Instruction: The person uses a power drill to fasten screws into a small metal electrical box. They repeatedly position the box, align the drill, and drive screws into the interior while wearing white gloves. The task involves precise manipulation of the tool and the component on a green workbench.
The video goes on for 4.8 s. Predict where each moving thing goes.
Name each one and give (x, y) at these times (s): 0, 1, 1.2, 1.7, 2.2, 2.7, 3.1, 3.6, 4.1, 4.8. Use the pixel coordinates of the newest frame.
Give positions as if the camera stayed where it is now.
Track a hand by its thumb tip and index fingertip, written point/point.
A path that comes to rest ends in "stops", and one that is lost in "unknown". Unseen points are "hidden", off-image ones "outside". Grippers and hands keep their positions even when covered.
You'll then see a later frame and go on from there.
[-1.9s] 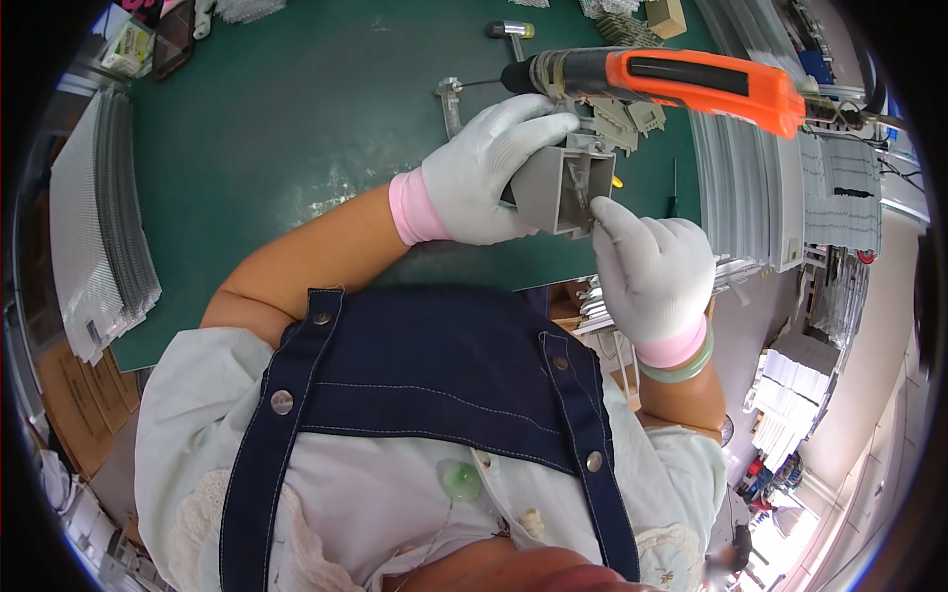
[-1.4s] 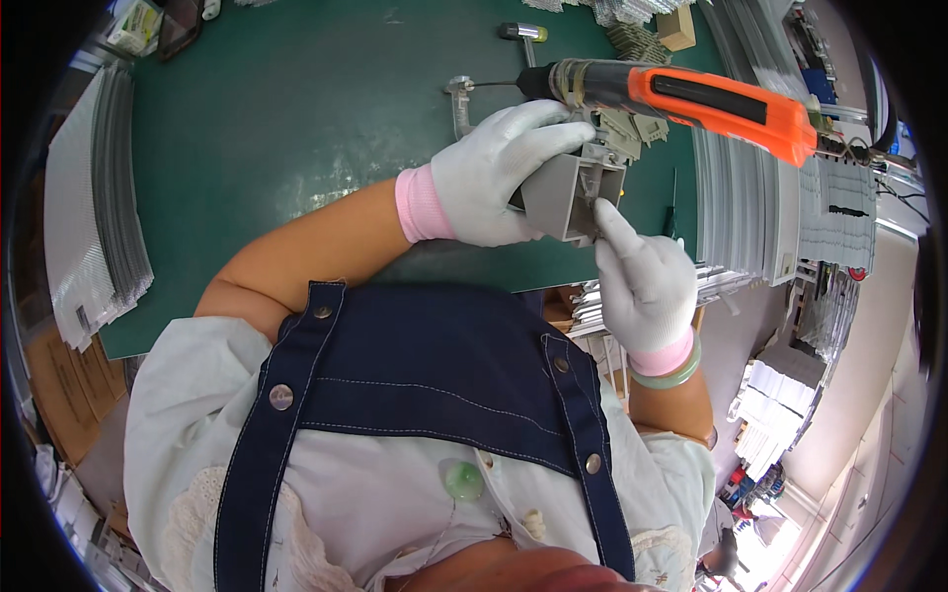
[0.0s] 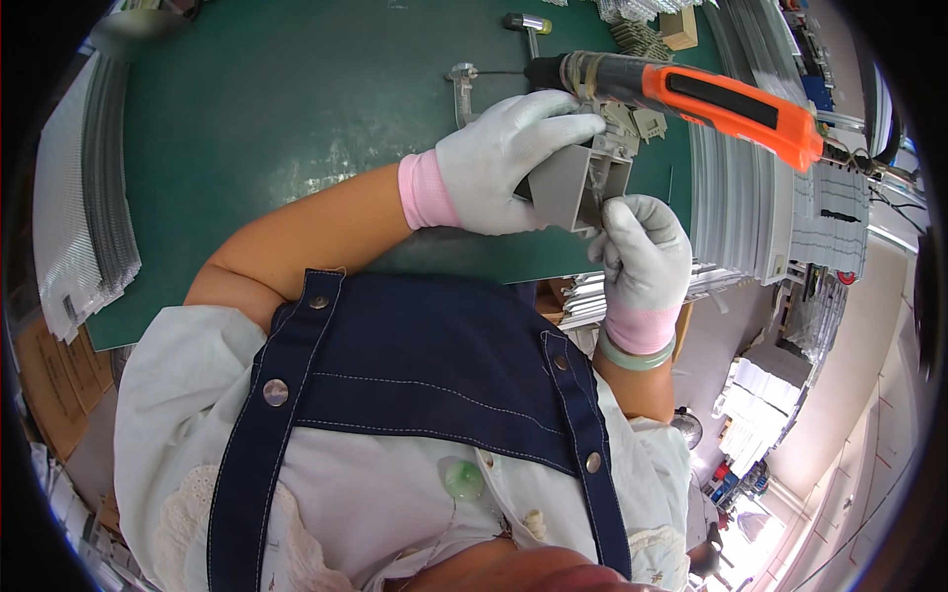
orange and black electric screwdriver: (684, 93) (684, 84) (688, 92) (787, 282) (697, 291) (691, 289) (680, 269) (696, 287) (677, 269) (685, 268)
gray box-shaped screw hopper: (584, 188) (585, 182) (589, 186) (650, 360) (608, 352) (608, 339) (608, 338) (603, 345) (599, 330) (602, 326)
left hand: (559, 219)/(601, 121) (556, 205)/(600, 116) (558, 210)/(605, 123) (599, 409)/(680, 323) (578, 388)/(631, 321) (584, 370)/(626, 312) (587, 370)/(622, 309) (578, 375)/(622, 311) (577, 365)/(606, 302) (583, 357)/(607, 300)
right hand: (611, 201)/(604, 205) (589, 230)/(607, 202) (580, 246)/(613, 206) (757, 281)/(754, 233) (663, 294)/(664, 284) (661, 289)/(664, 275) (649, 272)/(651, 263) (662, 285)/(662, 271) (646, 269)/(645, 262) (651, 267)/(654, 253)

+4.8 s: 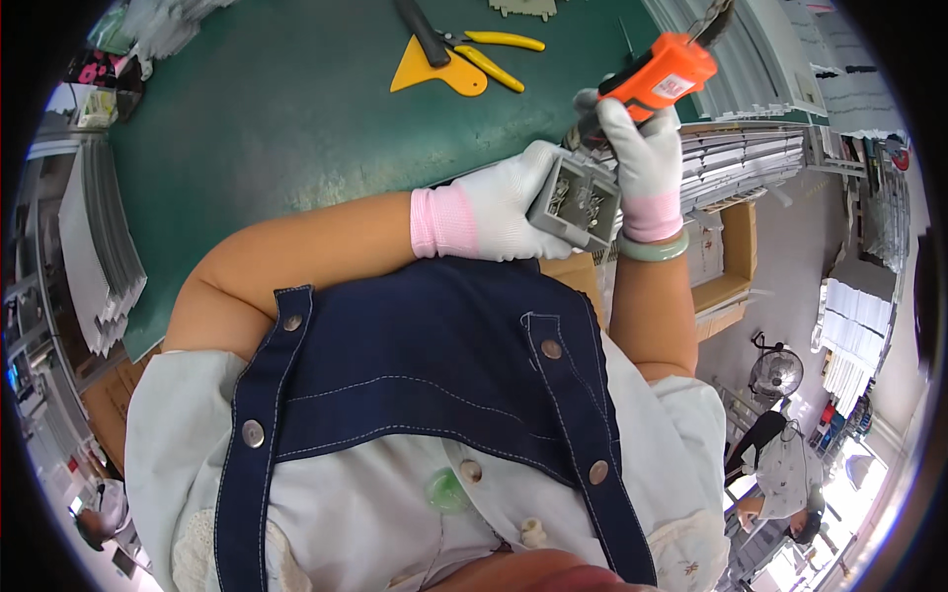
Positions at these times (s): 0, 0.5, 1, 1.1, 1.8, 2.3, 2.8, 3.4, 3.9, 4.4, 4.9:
orange and black electric screwdriver: (650, 84) (638, 86) (673, 59) (683, 22) hidden outside outside stops
gray box-shaped screw hopper: (576, 201) (585, 199) (593, 199) (596, 183) outside outside (350, 5) (349, 17) stops
left hand: (562, 249)/(573, 166) (579, 251)/(573, 173) (582, 259)/(589, 137) (589, 258)/(603, 90) (447, 66)/outside (346, 11)/outside (378, 34)/outside (378, 36)/outside (369, 37)/outside stops
right hand: (596, 95)/(604, 86) (599, 97)/(610, 95) (619, 67)/(618, 68) (624, 28)/(621, 28) unknown

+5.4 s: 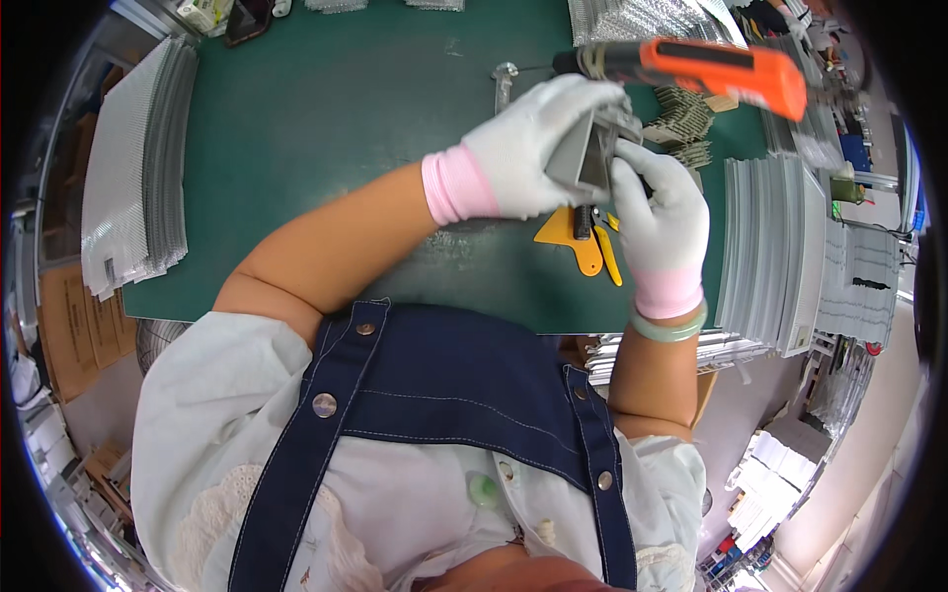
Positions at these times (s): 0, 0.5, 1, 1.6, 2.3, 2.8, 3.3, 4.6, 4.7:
orange and black electric screwdriver: (687, 65) (692, 101) (692, 103) (691, 102) (692, 104) (689, 101) (690, 94) (692, 104) (691, 106)
gray box-shaped screw hopper: (590, 154) (597, 186) (597, 187) (596, 186) (598, 187) (597, 185) (596, 180) (598, 191) (598, 191)
left hand: (590, 188)/(621, 90) (591, 215)/(625, 131) (588, 216)/(626, 126) (591, 217)/(626, 125) (594, 220)/(625, 126) (594, 217)/(624, 126) (595, 212)/(622, 124) (591, 219)/(623, 129) (593, 221)/(625, 130)
right hand: (617, 170)/(615, 152) (623, 204)/(627, 187) (612, 213)/(620, 194) (614, 221)/(614, 193) (614, 198)/(621, 195) (605, 231)/(615, 201) (612, 238)/(622, 202) (621, 211)/(625, 202) (617, 214)/(622, 201)

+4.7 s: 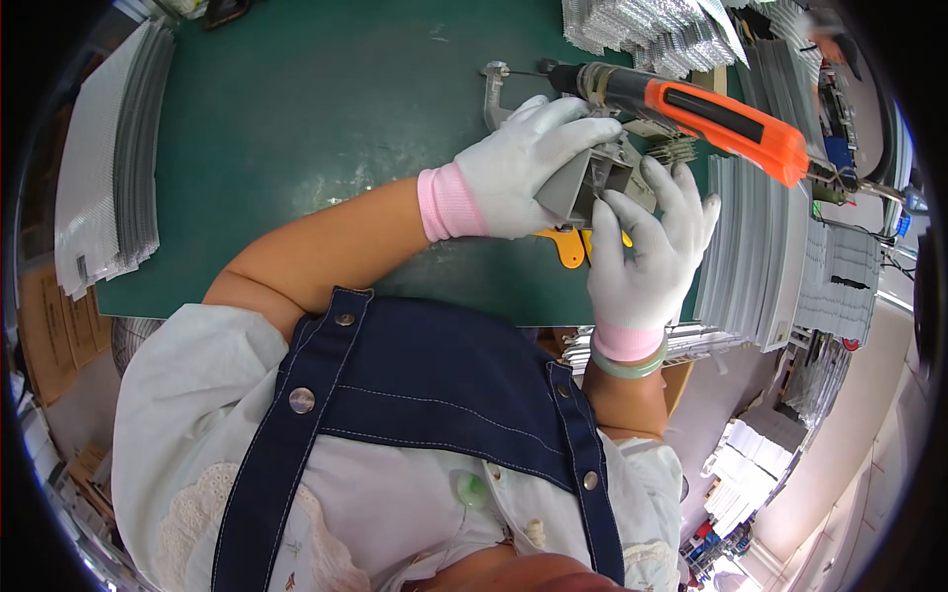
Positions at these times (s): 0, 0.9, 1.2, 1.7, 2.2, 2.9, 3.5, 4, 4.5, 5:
orange and black electric screwdriver: (686, 107) (686, 104) (687, 105) (689, 112) (689, 111) (689, 112) (698, 49) (701, 126) stops
gray box-shaped screw hopper: (585, 186) (584, 184) (578, 185) (585, 191) (584, 191) (586, 192) (602, 139) (597, 208) stops
left hand: (577, 217)/(617, 127) (577, 215)/(618, 126) (575, 212)/(614, 125) (577, 220)/(618, 132) (574, 221)/(616, 130) (577, 223)/(618, 132) (600, 197)/(623, 79) (584, 235)/(634, 149) stops
right hand: (604, 211)/(610, 198) (605, 239)/(618, 204) (570, 239)/(590, 182) (589, 243)/(598, 207) (603, 231)/(607, 210) (579, 249)/(604, 208) (648, 184)/(642, 147) (628, 214)/(627, 204) (624, 233)/(629, 226) (609, 238)/(620, 224)

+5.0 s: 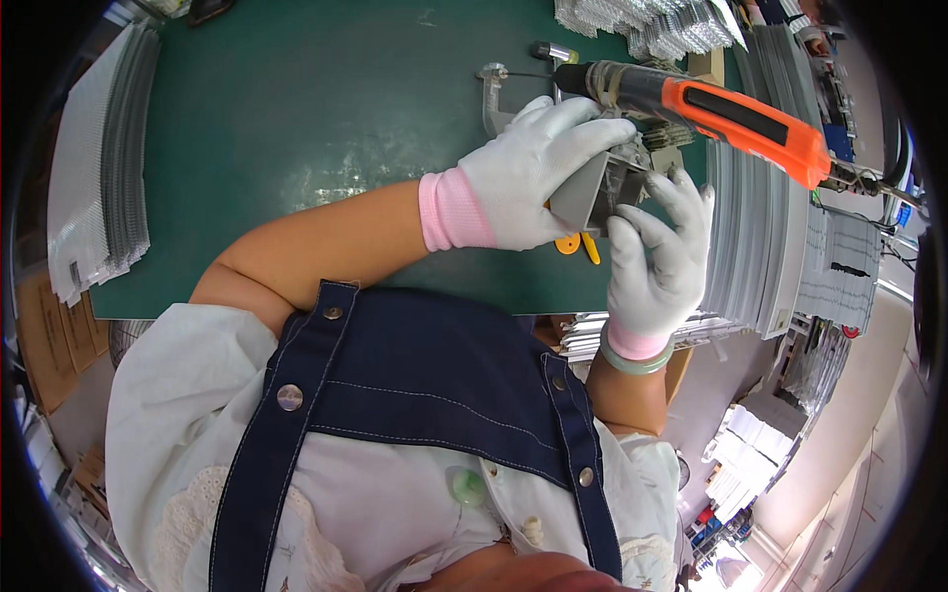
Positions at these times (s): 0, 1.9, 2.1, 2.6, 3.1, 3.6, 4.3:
orange and black electric screwdriver: (701, 107) (705, 106) (698, 101) (767, 222) (741, 365) (679, 337) (670, 312)
gray box-shaped screw hopper: (598, 192) (603, 191) (596, 189) (637, 318) (630, 419) (585, 397) (588, 373)
left hand: (584, 218)/(628, 127) (584, 215)/(631, 125) (584, 217)/(627, 120) (592, 371)/(684, 240) (593, 443)/(672, 395) (553, 411)/(627, 364) (564, 395)/(617, 342)
right hand: (606, 223)/(617, 209) (607, 245)/(608, 228) (608, 262)/(612, 228) (742, 229)/(736, 187) (687, 371)/(703, 356) (632, 352)/(646, 336) (622, 331)/(634, 314)

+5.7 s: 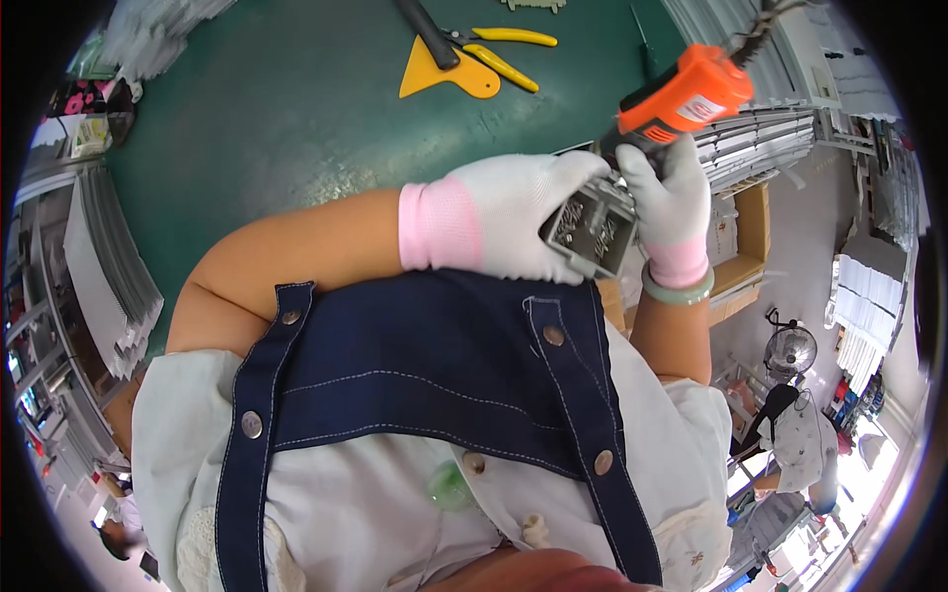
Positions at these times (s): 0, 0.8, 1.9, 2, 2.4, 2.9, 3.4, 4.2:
orange and black electric screwdriver: (674, 107) (713, 87) outside outside outside outside outside outside
gray box-shaped screw hopper: (590, 228) (610, 251) (404, 39) (404, 29) (406, 6) (407, 5) (407, 8) (407, 40)
left hand: (567, 270)/(611, 175) (587, 303)/(621, 181) (422, 63)/outside (431, 54)/outside (426, 38)/outside (429, 38)/outside (420, 42)/outside (424, 55)/outside
right hand: (617, 148)/(635, 127) (642, 132)/(652, 98) (442, 29)/(439, 22) (447, 17)/(442, 11) outside (433, 7)/outside (435, 32)/outside (421, 43)/(427, 47)

